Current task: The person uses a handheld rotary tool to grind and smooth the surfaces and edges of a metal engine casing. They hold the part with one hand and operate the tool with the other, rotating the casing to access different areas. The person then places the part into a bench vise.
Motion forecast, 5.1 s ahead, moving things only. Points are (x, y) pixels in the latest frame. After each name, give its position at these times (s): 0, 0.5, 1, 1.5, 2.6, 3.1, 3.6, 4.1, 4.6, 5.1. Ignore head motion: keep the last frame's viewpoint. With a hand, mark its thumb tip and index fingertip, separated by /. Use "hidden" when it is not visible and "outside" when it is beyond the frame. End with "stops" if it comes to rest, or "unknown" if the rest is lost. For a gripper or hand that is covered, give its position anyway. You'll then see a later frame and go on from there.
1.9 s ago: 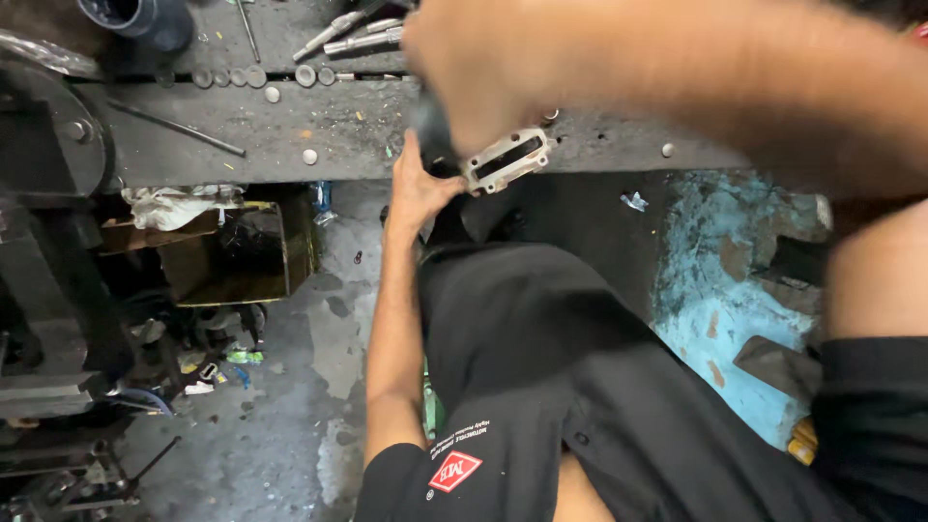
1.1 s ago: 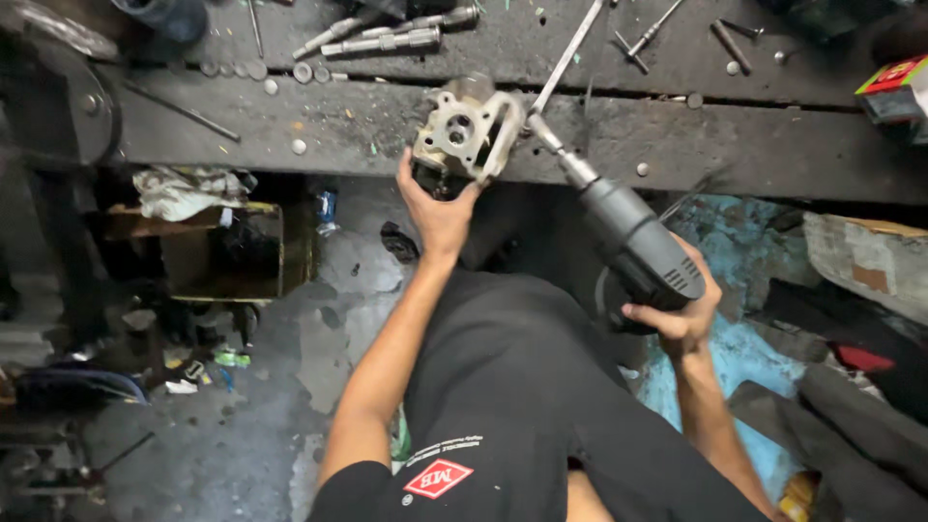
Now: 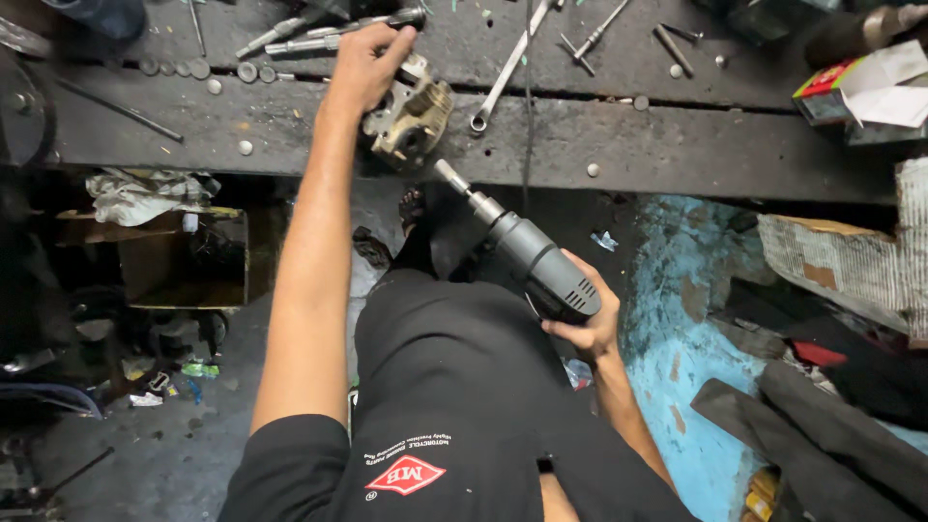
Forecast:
metal engine casing: (410, 116) (376, 92) (359, 86) (368, 97) (355, 89) (359, 94) (380, 96) (356, 85) (353, 82) (360, 103)
gray electric drill: (539, 264) (523, 233) (512, 225) (509, 238) (526, 228) (523, 232) (564, 248) (541, 216) (545, 212) (601, 210)
left hand: (410, 33)/(397, 46) (410, 31)/(404, 42) (410, 34)/(404, 50) (409, 34)/(402, 51) (406, 34)/(401, 49) (407, 38)/(402, 52) (406, 31)/(400, 50) (404, 34)/(404, 53) (403, 33)/(404, 53) (410, 70)/(410, 70)
right hand: (546, 323)/(566, 254) (534, 300)/(551, 220) (546, 270)/(534, 191) (531, 282)/(533, 209) (549, 282)/(544, 199) (545, 285)/(544, 207) (568, 312)/(588, 232) (560, 278)/(560, 190) (565, 276)/(564, 190) (594, 271)/(634, 209)

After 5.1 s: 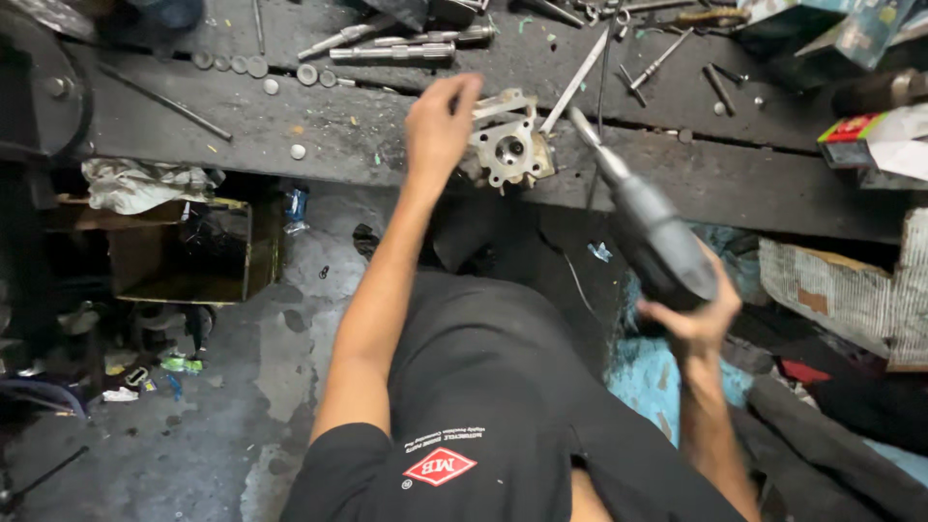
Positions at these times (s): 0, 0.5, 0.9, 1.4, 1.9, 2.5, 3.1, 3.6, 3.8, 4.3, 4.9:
metal engine casing: (506, 142) (506, 142) (506, 142) (506, 142) (461, 98) (472, 102) (506, 101) (491, 122) (483, 125) (476, 84) (467, 59)
gray electric drill: (657, 239) (518, 147) (535, 139) (625, 255) (634, 164) (561, 179) (633, 221) (657, 105) (657, 96) stops
left hand: (477, 82)/(473, 80) (388, 208)/(381, 195) (397, 211)/(395, 199) (486, 202)/(426, 114) (494, 198)/(446, 92) (491, 194)/(445, 95) (477, 178)/(428, 78) (475, 184)/(430, 86) (479, 187)/(432, 86) (487, 194)/(424, 100) (501, 196)/(448, 107)
right hand: (645, 298)/(690, 241) (545, 208)/(531, 152) (565, 189)/(569, 130) (627, 318)/(656, 239) (687, 226)/(651, 139) (632, 228)/(584, 138) (626, 292)/(664, 210) (659, 162)/(673, 98) (653, 163)/(664, 92) (624, 172)/(658, 126) (552, 156)/(550, 160)

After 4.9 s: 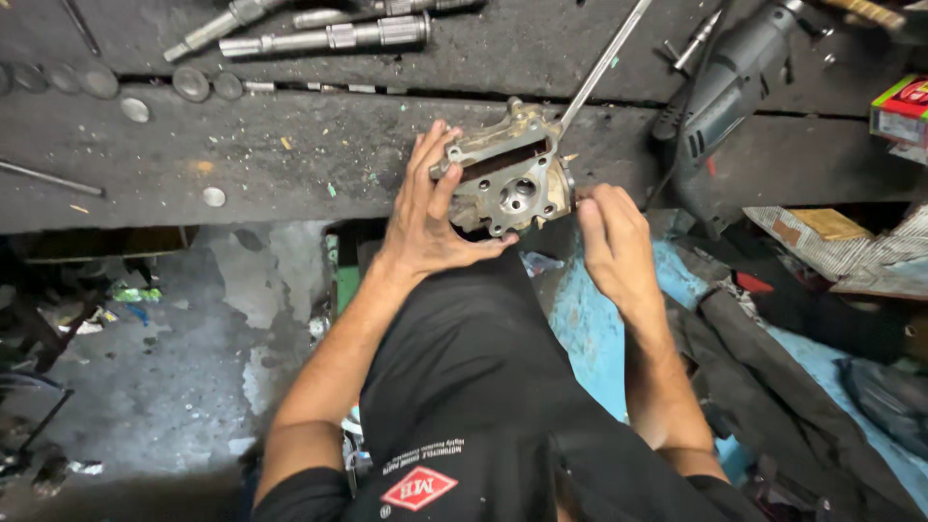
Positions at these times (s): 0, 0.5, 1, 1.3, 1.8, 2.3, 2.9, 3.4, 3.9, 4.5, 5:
metal engine casing: (508, 174) (497, 243) (445, 228) (398, 206) (369, 206) (363, 193) (361, 199) (348, 252) (348, 252) (407, 199) (403, 208)
left hand: (512, 240)/(453, 165) (424, 250)/(474, 157) (409, 257)/(401, 145) (458, 230)/(356, 194) (443, 232)/(306, 181) (444, 225)/(307, 187) (444, 234)/(315, 161) (400, 231)/(265, 197) (397, 281)/(349, 256) (428, 214)/(374, 72) (436, 218)/(406, 88)
right hand: (585, 202)/(579, 199) (672, 321)/(614, 289) (571, 266)/(575, 206) (486, 220)/(496, 154) (444, 237)/(435, 186) (433, 252)/(417, 177) (460, 219)/(459, 192) (495, 223)/(494, 167) (471, 194)/(462, 163) (460, 173)/(469, 104) (512, 138)/(492, 126)

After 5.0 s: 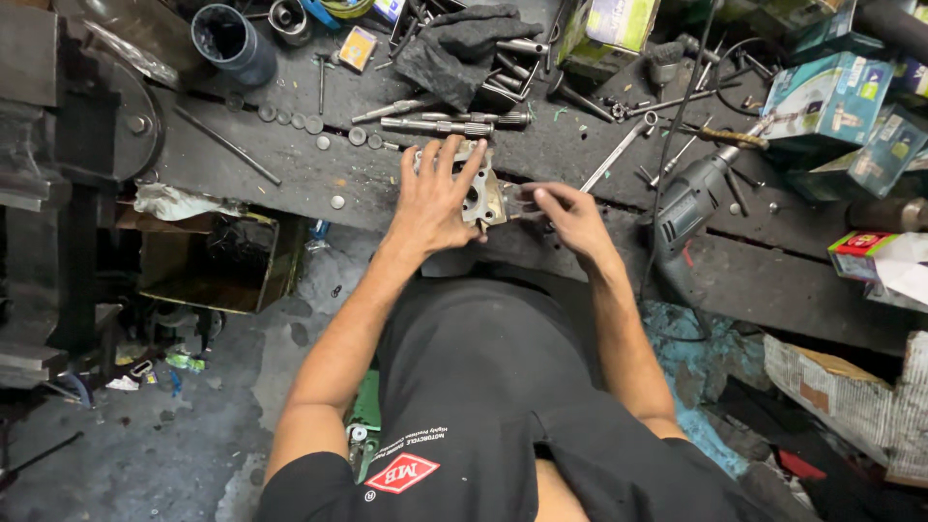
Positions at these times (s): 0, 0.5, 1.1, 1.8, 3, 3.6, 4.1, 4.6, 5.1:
metal engine casing: (471, 191) (425, 237) (402, 222) (398, 187) (431, 199) stops
dark gray rag: (457, 52) (457, 52) (457, 52) (457, 52) (449, 44) (444, 154) (562, 249) (634, 235) (351, 18)
left hand: (481, 241)/(481, 143) (371, 229)/(445, 193) (353, 214)/(431, 187) (406, 222)/(376, 163) (383, 196)/(360, 164) (444, 187)/(445, 140) (557, 255)/(581, 217) (555, 282)/(575, 256) (365, 70)/(337, 20)
right hand: (538, 194)/(525, 190) (561, 196)/(547, 192) (530, 204)/(518, 201) (536, 207)/(523, 204) (475, 106)/(468, 78) (458, 181)/(494, 109) (594, 206)/(559, 177) (685, 205)/(692, 160) (552, 224)/(561, 206)

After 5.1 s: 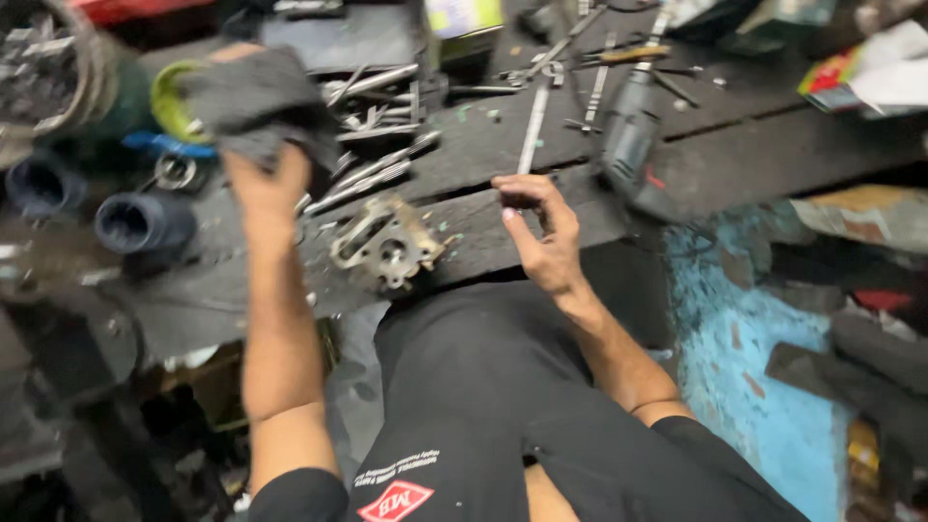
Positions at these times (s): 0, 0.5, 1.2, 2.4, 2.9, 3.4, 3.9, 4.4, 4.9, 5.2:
dark gray rag: (261, 104) (291, 71) stops
left hand: (290, 144)/(247, 113) (333, 154)/(321, 136) (421, 289)/(413, 276) (472, 266)/(464, 253) (438, 304)/(428, 290) (401, 354)/(394, 335) (286, 441)/(265, 426) (249, 442)/(239, 428) (234, 422)/(230, 409) (237, 399)/(235, 385)
right hand: (507, 212)/(506, 192) (584, 237)/(587, 222) (595, 65)/(601, 63) (725, 96)/(726, 92) (715, 76)/(721, 65) (441, 317)/(449, 311) (315, 423)/(323, 422) (241, 318)/(230, 307) (274, 170)/(258, 152) (233, 160)/(219, 141)

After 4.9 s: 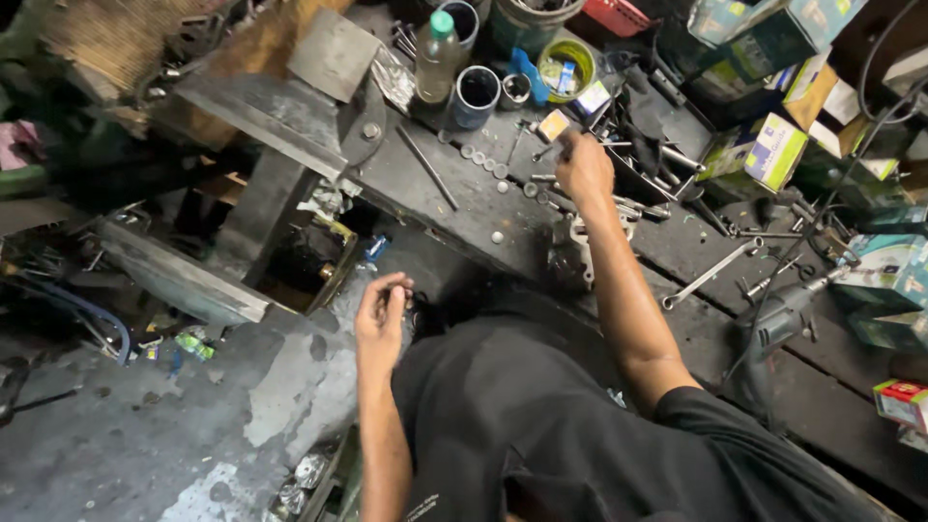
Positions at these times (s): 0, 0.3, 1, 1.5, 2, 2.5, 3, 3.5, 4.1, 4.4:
metal engine casing: (583, 249) (583, 249) (583, 249) (583, 249) (593, 226) (572, 252) (408, 365) (347, 250) (330, 221) (325, 221)
left hand: (399, 291)/(401, 279) (435, 276)/(437, 265) (457, 252)/(461, 243) (450, 233)/(457, 229) (417, 254)/(425, 246) (470, 291)/(475, 277) (385, 366)/(395, 326) (347, 282)/(350, 251) (324, 257)/(331, 235) (339, 244)/(333, 232)
right hand: (564, 152)/(565, 134) (562, 126)/(566, 109) (612, 152)/(615, 135) (559, 256)/(615, 197) (577, 253)/(618, 192) (594, 270)/(578, 202) (452, 377)/(373, 343) (375, 273)/(353, 196) (368, 231)/(372, 200) (352, 256)/(352, 199)

